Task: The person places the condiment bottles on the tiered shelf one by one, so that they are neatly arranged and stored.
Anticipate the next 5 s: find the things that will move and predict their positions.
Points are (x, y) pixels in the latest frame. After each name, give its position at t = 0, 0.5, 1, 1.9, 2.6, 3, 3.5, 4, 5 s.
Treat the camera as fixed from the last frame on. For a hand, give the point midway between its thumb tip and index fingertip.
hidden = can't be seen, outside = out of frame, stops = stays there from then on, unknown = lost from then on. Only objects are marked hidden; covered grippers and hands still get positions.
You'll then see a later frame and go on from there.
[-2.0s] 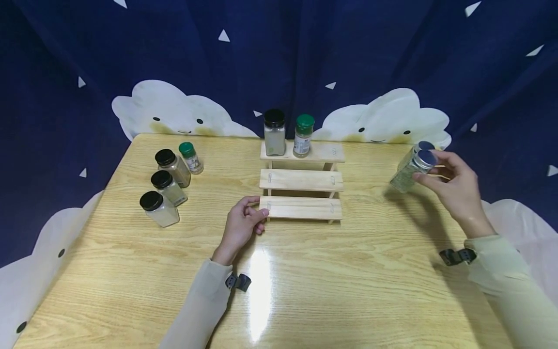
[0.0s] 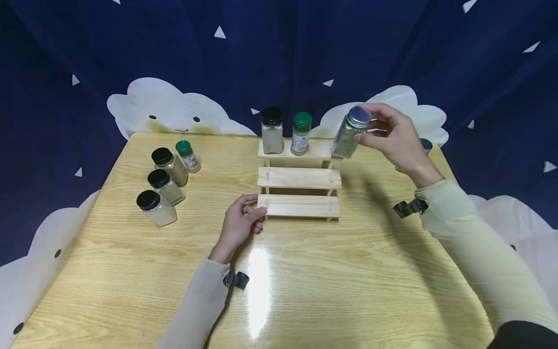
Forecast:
silver-lidded jar of green herbs: (350, 134) (342, 133) (334, 133) stops
right hand: (358, 123) (349, 122) (341, 122) (337, 124) (343, 122) (362, 122) (394, 119) (427, 120) (426, 136)

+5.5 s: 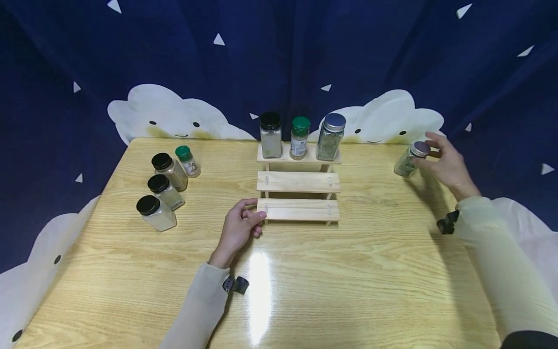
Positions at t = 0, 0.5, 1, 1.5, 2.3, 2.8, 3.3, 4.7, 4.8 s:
silver-lidded labeled spice jar: (411, 159) (411, 158) (411, 160) (411, 162) (410, 160) (397, 160) (385, 162) (338, 166) (337, 167)
right hand: (421, 145) (418, 151) (419, 153) (419, 155) (416, 152) (404, 152) (392, 153) (344, 156) (341, 157)

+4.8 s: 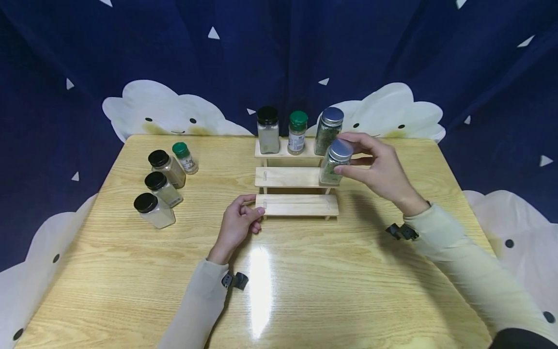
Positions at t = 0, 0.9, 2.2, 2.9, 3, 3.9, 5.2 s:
left hand: (264, 203) (263, 203) (264, 203) (264, 203) (264, 203) (264, 202) (217, 199)
right hand: (340, 152) (333, 155) (337, 155) (354, 164) (354, 169) (337, 200) (335, 201)

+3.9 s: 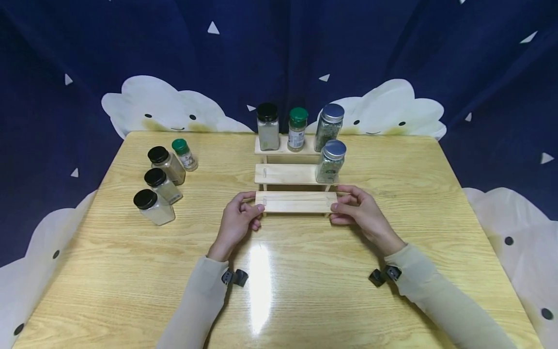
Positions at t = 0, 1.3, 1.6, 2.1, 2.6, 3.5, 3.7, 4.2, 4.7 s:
black-lidded jar of white powder: (155, 207) (155, 207) (155, 207) (155, 207) (155, 207) (173, 202) (186, 199) (238, 179) (263, 170)
left hand: (263, 200) (216, 196) (141, 187) (151, 195) (160, 203) (179, 200) (194, 196) (245, 179) (270, 169)

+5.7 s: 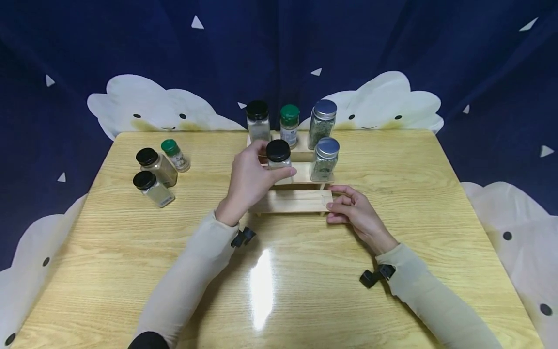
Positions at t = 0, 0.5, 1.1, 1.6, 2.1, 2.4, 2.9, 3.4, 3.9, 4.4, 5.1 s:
black-lidded jar of white powder: (280, 162) (291, 160) stops
left hand: (288, 160) (298, 158) (299, 157) (300, 155) (300, 155) (298, 153) (275, 170) (214, 170) (145, 167) (146, 175) (155, 182)

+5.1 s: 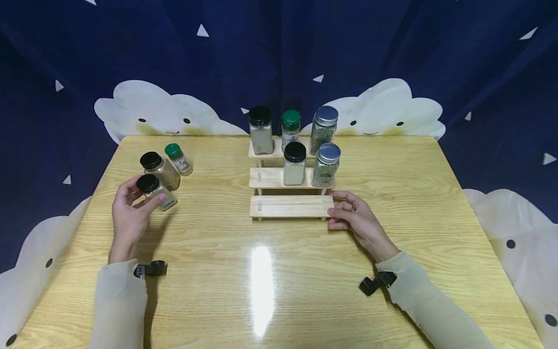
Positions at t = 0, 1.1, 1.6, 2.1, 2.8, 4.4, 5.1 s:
black-lidded jar of beige spice: (158, 193) (164, 195) (185, 191) (213, 176) (251, 165) (267, 163) (267, 163)
left hand: (158, 185) (162, 192) (183, 186) (212, 172) (250, 160) (269, 156) (267, 157)

